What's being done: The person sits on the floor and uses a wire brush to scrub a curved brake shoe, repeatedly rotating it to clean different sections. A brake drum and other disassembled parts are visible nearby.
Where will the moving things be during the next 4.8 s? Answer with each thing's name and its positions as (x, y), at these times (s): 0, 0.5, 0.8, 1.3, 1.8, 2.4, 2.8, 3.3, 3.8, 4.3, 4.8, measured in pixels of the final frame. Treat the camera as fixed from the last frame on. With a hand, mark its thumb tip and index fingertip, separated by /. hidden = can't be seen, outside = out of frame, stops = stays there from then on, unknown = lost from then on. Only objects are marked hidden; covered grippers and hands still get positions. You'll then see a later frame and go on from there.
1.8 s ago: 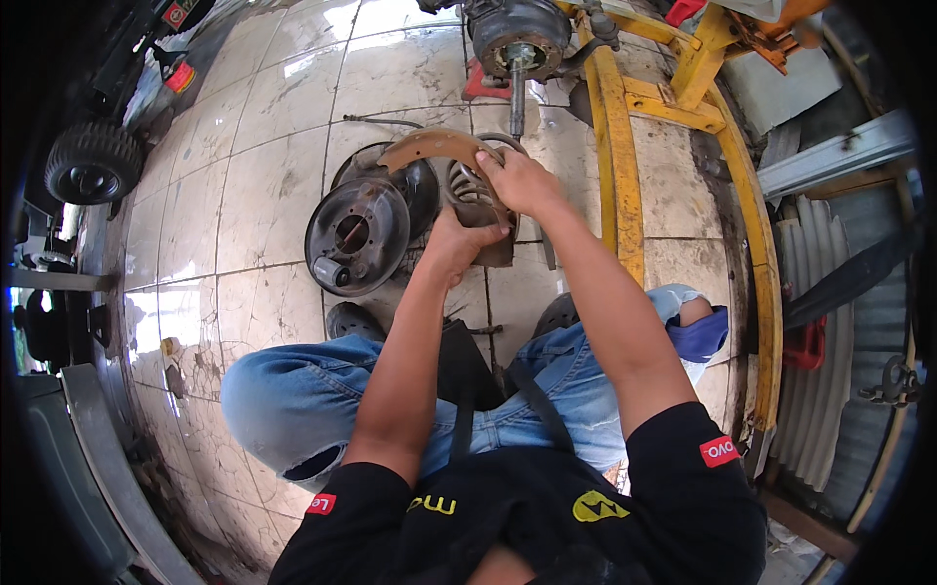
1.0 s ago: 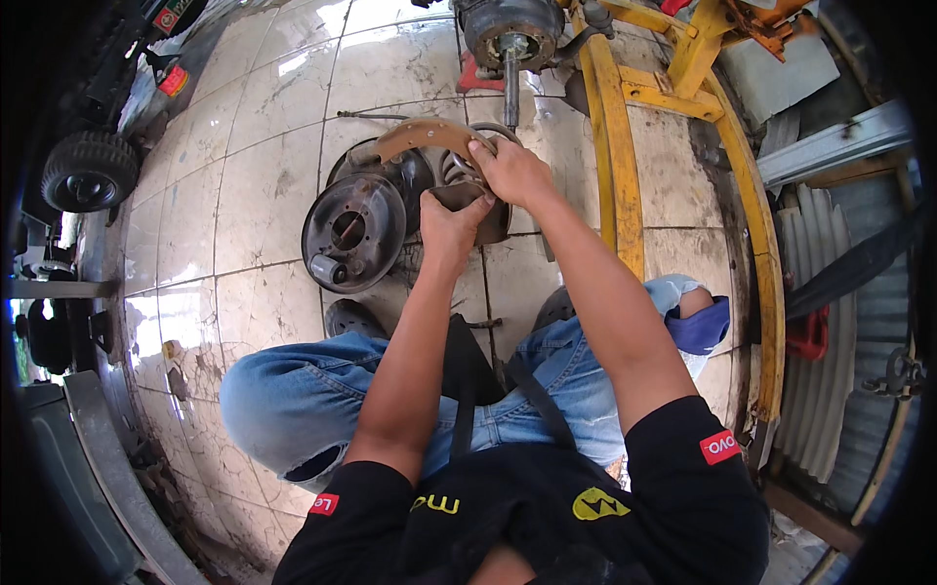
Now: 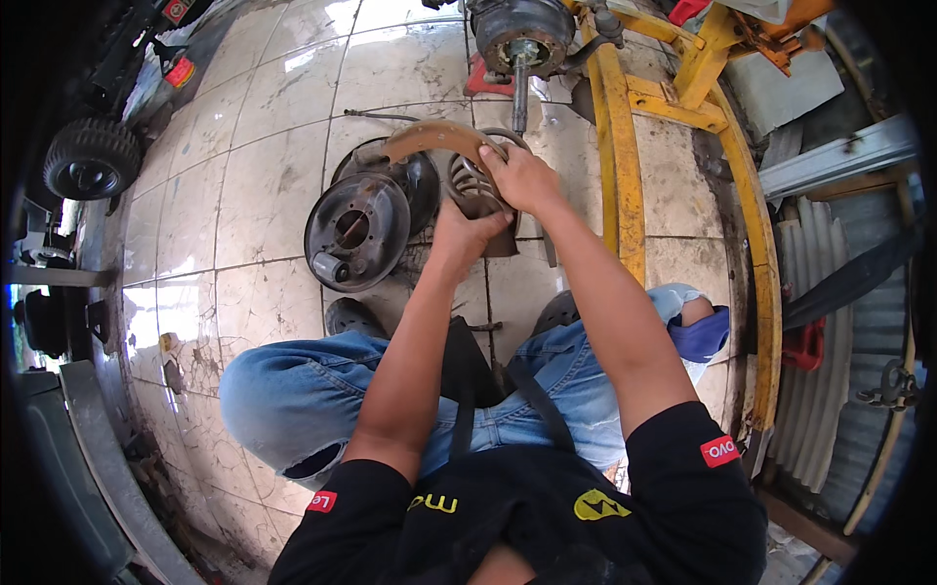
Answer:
dark brown sandpaper piece: (488, 224) (479, 207) (469, 241) (480, 258) (477, 237) (463, 215) (477, 196) (474, 171) (461, 157) (477, 160) (464, 162)
left hand: (508, 212)/(476, 199) (504, 209)/(469, 195) (485, 243)/(462, 220) (498, 265)/(477, 231) (497, 240)/(458, 214) (473, 200)/(449, 193) (479, 179)/(458, 180) (474, 157)/(443, 159) (465, 139)/(447, 148) (506, 159)/(447, 157) (500, 163)/(441, 161)
right hand: (486, 151)/(502, 161) (485, 148)/(501, 158) (482, 149)/(499, 159) (482, 150)/(502, 160) (484, 152)/(503, 161) (483, 145)/(496, 146) (504, 143)/(510, 143) (525, 180)/(533, 164) (520, 186)/(529, 167) stops

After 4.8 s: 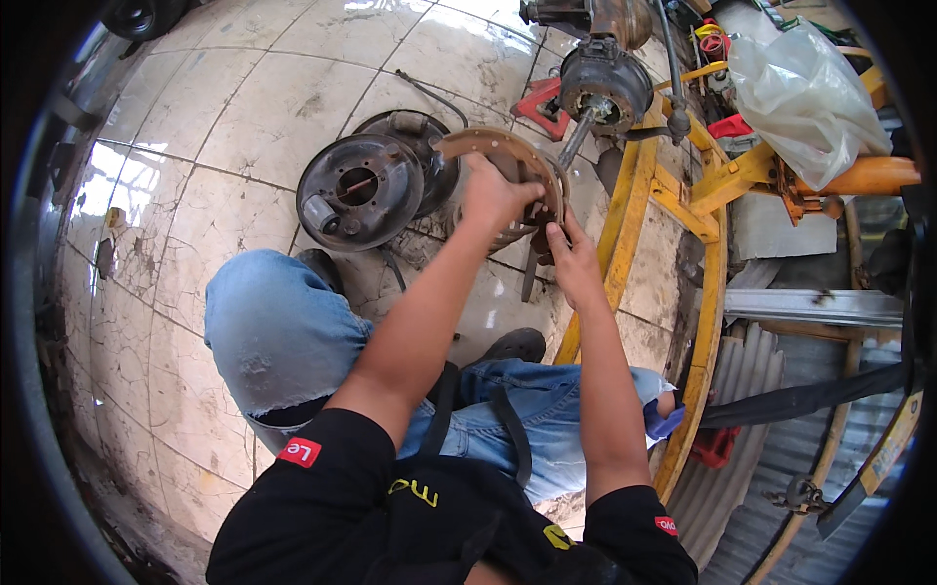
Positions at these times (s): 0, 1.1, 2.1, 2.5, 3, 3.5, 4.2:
rusty curved brake shoe: (527, 155) (510, 152) (501, 213) (510, 210) (501, 213) stops
dark brown sandpaper piece: (507, 174) (587, 218) (552, 212) (554, 214) (549, 214) (551, 211) (541, 215)
left hand: (539, 191)/(484, 163) (487, 113)/(458, 110) (483, 218)/(483, 246) (497, 218)/(486, 245) (486, 214)/(484, 243) (478, 210)/(481, 237) (476, 209)/(485, 237)
right hand: (550, 226)/(560, 204) (594, 224)/(595, 211) (534, 240)/(533, 205) (541, 247)/(538, 206) (523, 235)/(528, 204) (539, 242)/(533, 205) (531, 248)/(525, 202)

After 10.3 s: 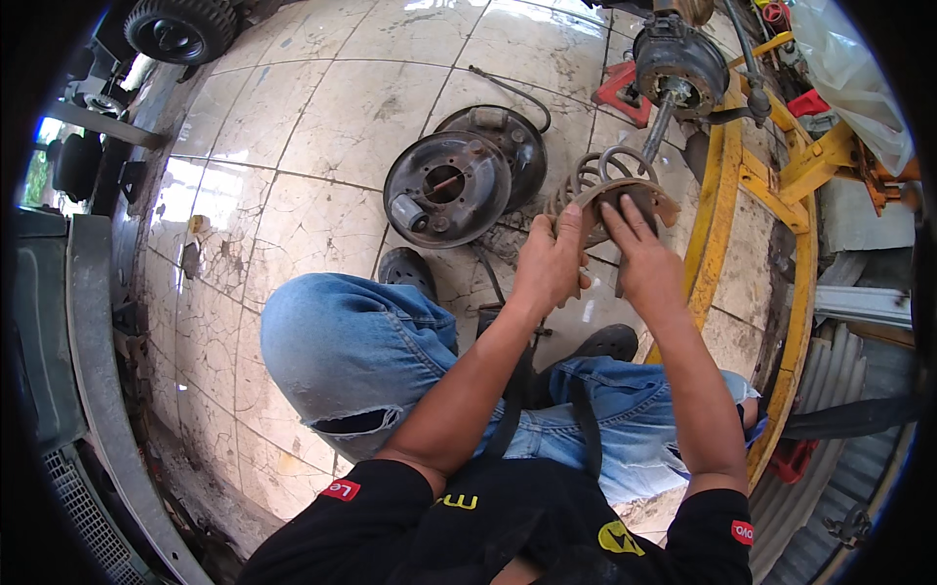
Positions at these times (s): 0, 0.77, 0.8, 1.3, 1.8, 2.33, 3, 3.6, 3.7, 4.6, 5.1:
left hand: (572, 204)/(572, 233) (572, 204)/(571, 232) (572, 204)/(572, 231) (566, 205)/(575, 227) (553, 202)/(577, 220) (541, 209)/(564, 217) stops

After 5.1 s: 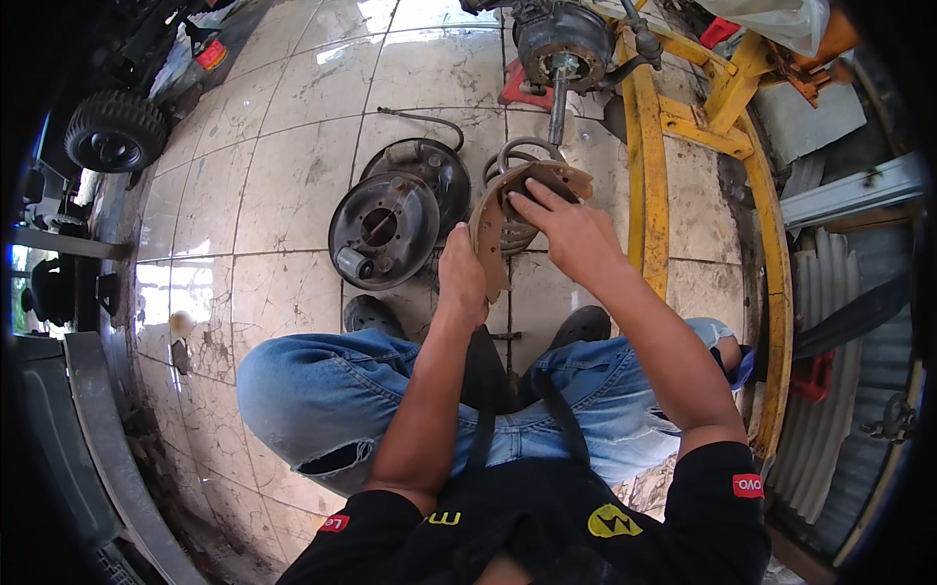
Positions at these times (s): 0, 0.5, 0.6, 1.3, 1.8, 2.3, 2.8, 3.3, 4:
dark brown sandpaper piece: (543, 190) (552, 189) (560, 181) (540, 194) (547, 192) stops
right hand: (552, 233)/(510, 200) (564, 225)/(527, 189) (580, 223)/(544, 180) (540, 232)/(518, 189) (547, 230)/(524, 187) (553, 231)/(527, 185) (556, 231)/(528, 185) (551, 224)/(527, 186) (557, 235)/(518, 192)

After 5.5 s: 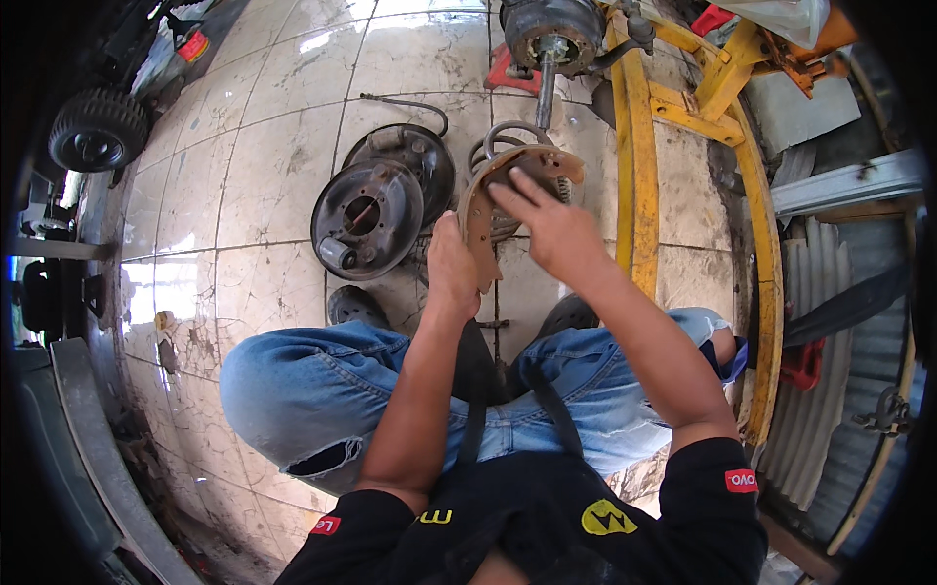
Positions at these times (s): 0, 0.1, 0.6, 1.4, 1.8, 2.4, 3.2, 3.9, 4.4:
right hand: (542, 229)/(496, 186) (545, 225)/(506, 181) (549, 222)/(508, 178) (544, 225)/(507, 180) (535, 232)/(496, 190) (542, 227)/(504, 183) (548, 218)/(512, 177) (539, 227)/(504, 180) (541, 226)/(504, 181)

